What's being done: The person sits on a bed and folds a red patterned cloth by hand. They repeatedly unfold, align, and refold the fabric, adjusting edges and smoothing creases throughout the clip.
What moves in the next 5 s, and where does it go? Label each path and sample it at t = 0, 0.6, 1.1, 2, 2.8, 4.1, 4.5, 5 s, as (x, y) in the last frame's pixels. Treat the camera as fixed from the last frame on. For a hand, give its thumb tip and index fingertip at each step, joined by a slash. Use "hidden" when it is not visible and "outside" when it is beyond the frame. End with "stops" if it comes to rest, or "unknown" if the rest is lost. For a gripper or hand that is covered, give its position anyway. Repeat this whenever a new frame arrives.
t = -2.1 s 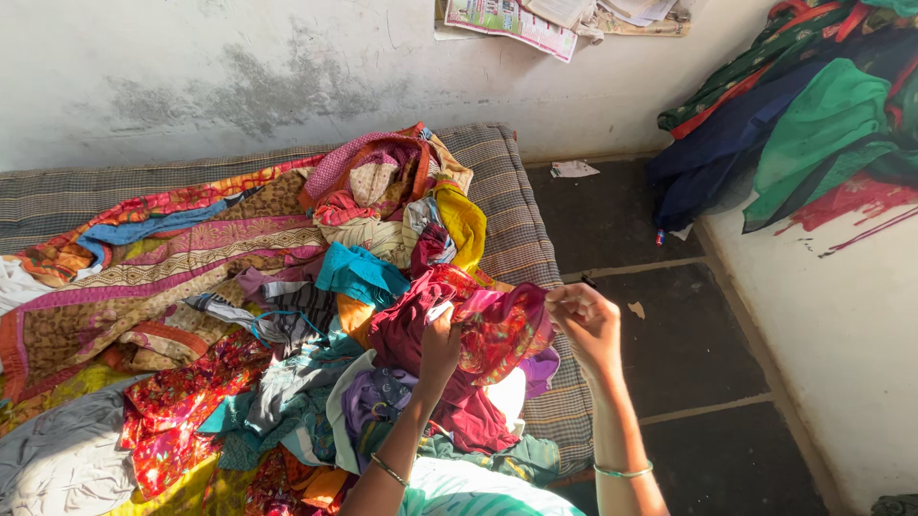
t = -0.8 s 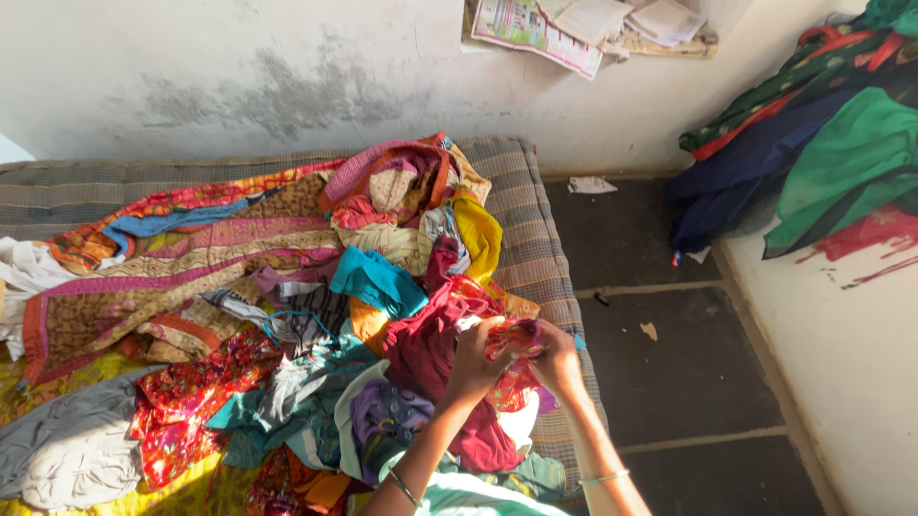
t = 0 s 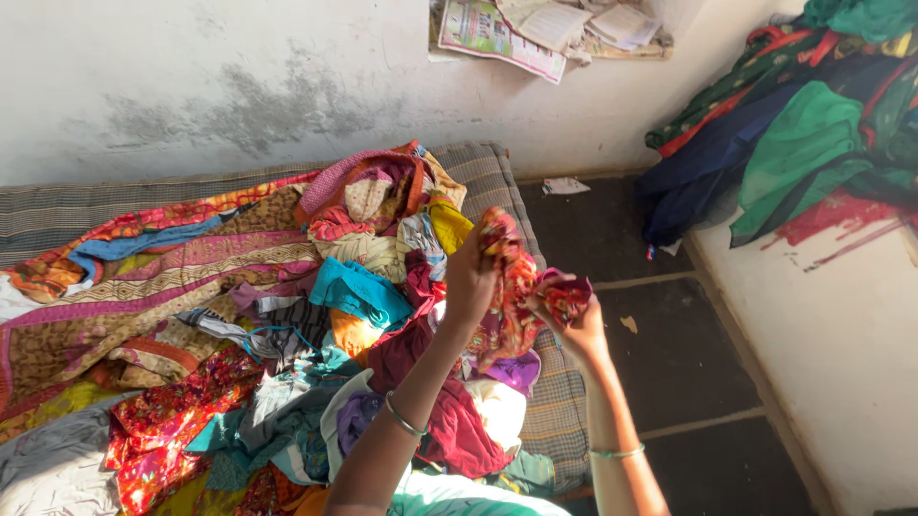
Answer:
red floral cloth with maroon border: (514, 294) (535, 284) (579, 293) (536, 279) (517, 267) (547, 271) (571, 254) (639, 206)
left hand: (492, 248)/(492, 225) (538, 297)/(521, 246) (490, 330)/(487, 306) (526, 288)/(513, 244) (473, 235)/(463, 209) (522, 329)/(492, 272) (507, 362)/(473, 298) (466, 299)/(462, 290)
right hand: (531, 302)/(543, 289) (543, 299)/(553, 272) (616, 285)/(637, 254) (538, 306)/(576, 273) (555, 273)/(577, 240) (559, 271)/(585, 241) (608, 248)/(653, 222) (695, 203)/(787, 206)

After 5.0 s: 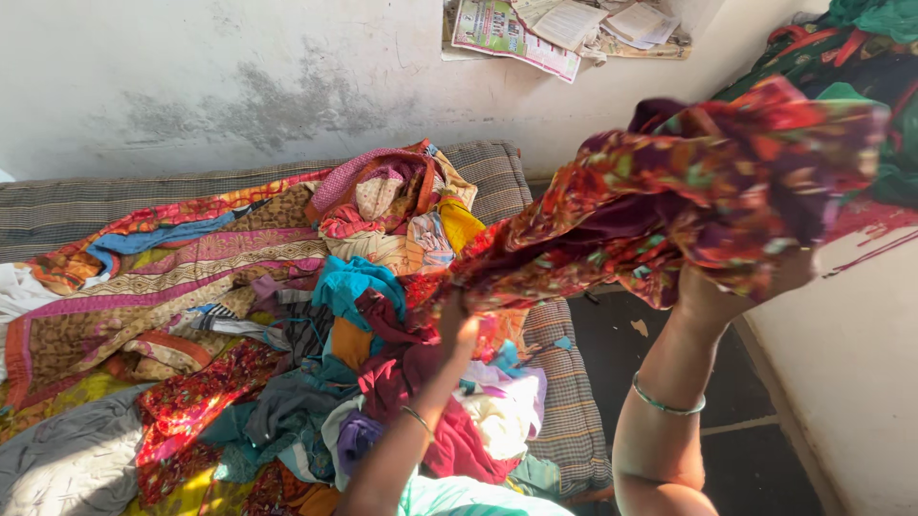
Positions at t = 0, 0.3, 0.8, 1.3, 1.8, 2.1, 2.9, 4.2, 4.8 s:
red floral cloth with maroon border: (645, 208) (546, 274) (529, 294) (580, 281) (606, 291) (595, 274) (500, 190) (420, 291) (404, 295)
left hand: (471, 300)/(467, 291) (448, 246)/(450, 238) (595, 230)/(615, 220) (495, 299)/(481, 245) (522, 319)/(501, 303) (433, 252)/(426, 247) (450, 56)/(455, 21) (494, 283)/(490, 249) (444, 290)/(454, 287)
right hand: (702, 206)/(797, 210) (609, 269)/(623, 231) (525, 306)/(533, 275) (629, 279)/(643, 253) (629, 292)/(646, 268) (631, 276)/(642, 256) (533, 273)/(539, 249) (508, 256)/(502, 240) (507, 365)/(512, 349)

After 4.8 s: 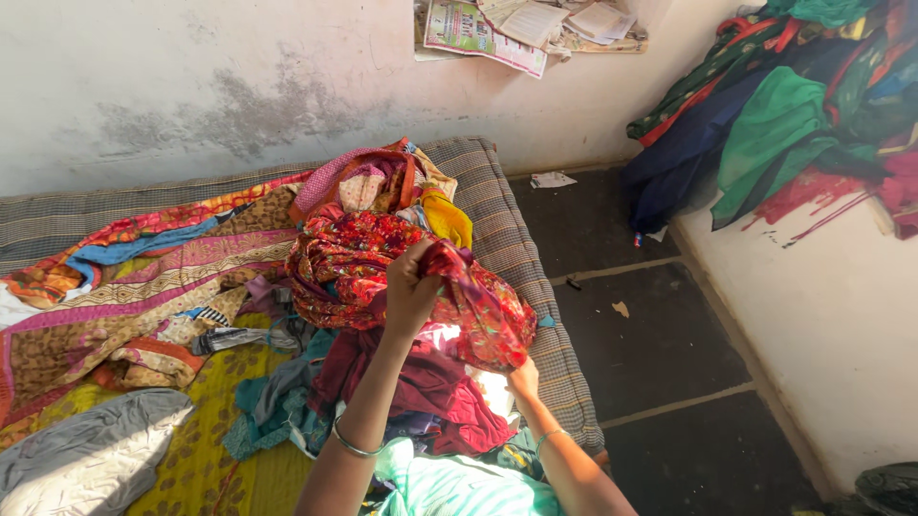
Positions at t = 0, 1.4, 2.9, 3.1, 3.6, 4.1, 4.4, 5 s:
red floral cloth with maroon border: (402, 280) (414, 309) (418, 292) (420, 300) (421, 306) (427, 311) (433, 300) (423, 308)
left hand: (440, 266)/(449, 263) (480, 316)/(456, 261) (495, 277)/(500, 289) (482, 276)/(479, 300) (487, 274)/(496, 279) (564, 331)/(554, 280) (545, 329)/(530, 315) (540, 310)/(531, 305)
right hand: (504, 345)/(508, 329) (498, 310)/(486, 276) (547, 294)/(547, 263) (551, 288)/(550, 267) (563, 273)/(563, 264) (560, 288)/(549, 282) (599, 283)/(578, 267) (525, 321)/(523, 314)

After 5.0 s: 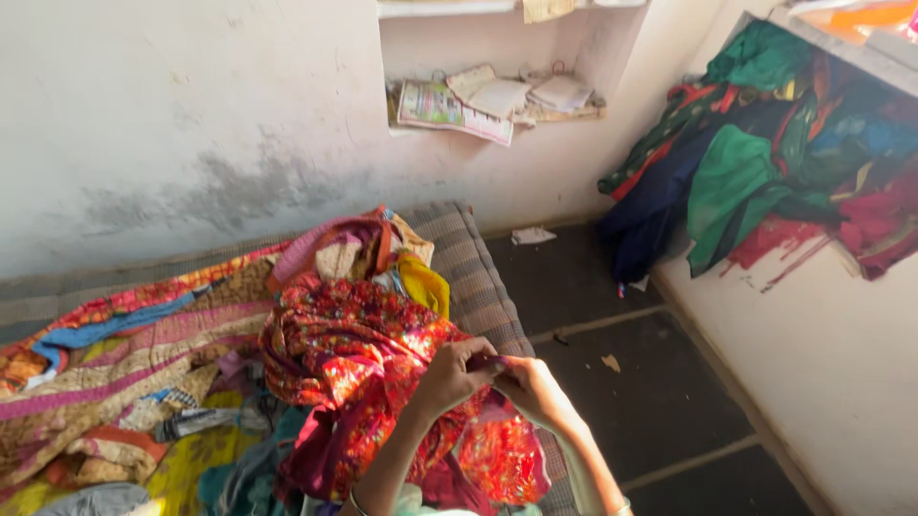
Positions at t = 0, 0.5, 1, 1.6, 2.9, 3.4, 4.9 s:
red floral cloth with maroon border: (384, 373) (445, 365) (462, 291) (379, 336) (394, 345) (387, 342) (381, 334)
left hand: (503, 368)/(494, 364) (406, 373)/(405, 367) (409, 330)/(407, 321) (446, 344)/(430, 347) (472, 378)/(461, 368) (455, 343)/(447, 343) (481, 339)/(478, 333)
right hand: (489, 380)/(487, 373) (657, 273)/(636, 278) (563, 307)/(561, 301) (465, 355)/(468, 329) (505, 341)/(494, 344) (490, 362)/(492, 338) (474, 361)/(476, 333)

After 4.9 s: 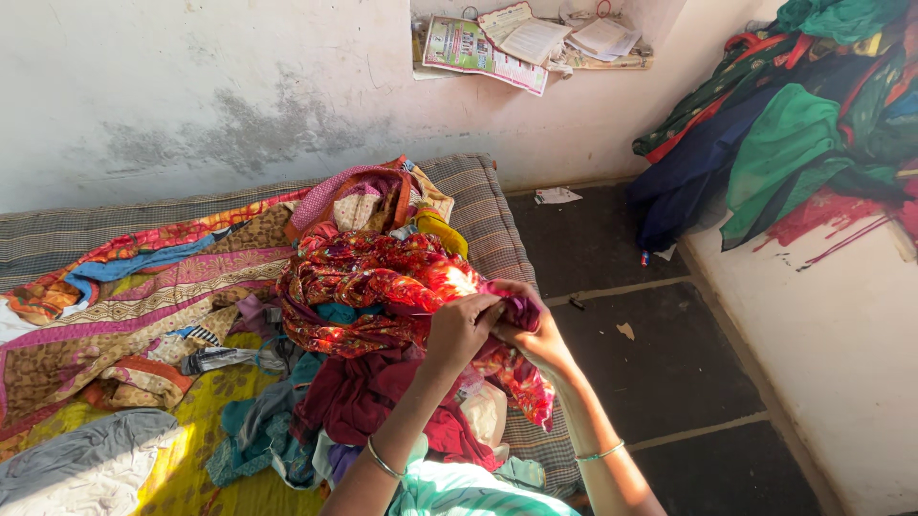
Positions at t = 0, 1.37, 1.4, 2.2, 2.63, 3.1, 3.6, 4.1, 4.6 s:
red floral cloth with maroon border: (399, 294) (435, 318) (436, 320) (403, 308) (401, 308) (458, 315) (454, 305) (450, 319) (451, 323)
left hand: (502, 304)/(499, 298) (421, 319)/(420, 318) (418, 318)/(419, 319) (491, 291)/(488, 288) (504, 319)/(497, 312) (444, 320)/(416, 313) (375, 218)/(368, 228) (447, 308)/(433, 291) (417, 326)/(406, 315)
right hand: (493, 326)/(497, 299) (635, 311)/(634, 297) (635, 305)/(632, 293) (513, 331)/(523, 309) (506, 329)/(508, 324) (682, 311)/(679, 298) (583, 295)/(597, 282) (578, 290)/(588, 291) (651, 282)/(663, 279)

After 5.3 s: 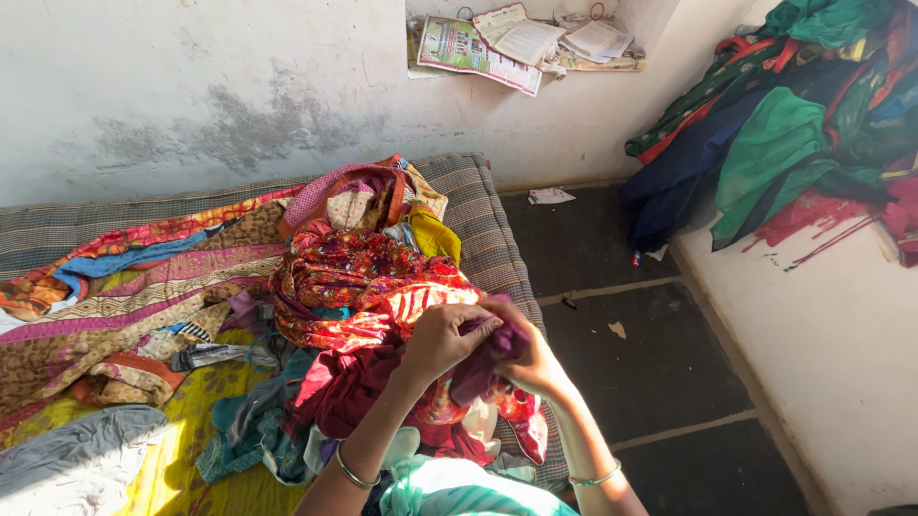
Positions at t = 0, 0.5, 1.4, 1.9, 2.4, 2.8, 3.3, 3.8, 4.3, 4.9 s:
red floral cloth with maroon border: (390, 301) (401, 303) (451, 314) (393, 297) (403, 304) (453, 313) (468, 325) (454, 326) (394, 305) (417, 303)
left hand: (497, 323)/(493, 316) (478, 336)/(462, 328) (380, 270)/(389, 270) (503, 317)/(498, 308) (490, 346)/(473, 333) (439, 348)/(429, 341) (397, 320)/(401, 325) (426, 329)/(420, 324) (491, 348)/(484, 331) (455, 339)/(446, 328)
right hand: (502, 370)/(491, 316) (540, 342)/(531, 315) (587, 303)/(597, 295) (497, 358)/(496, 313) (543, 334)/(543, 316) (623, 301)/(634, 288) (641, 299)/(654, 296) (582, 299)/(592, 297) (490, 367)/(488, 309) (551, 335)/(561, 314)

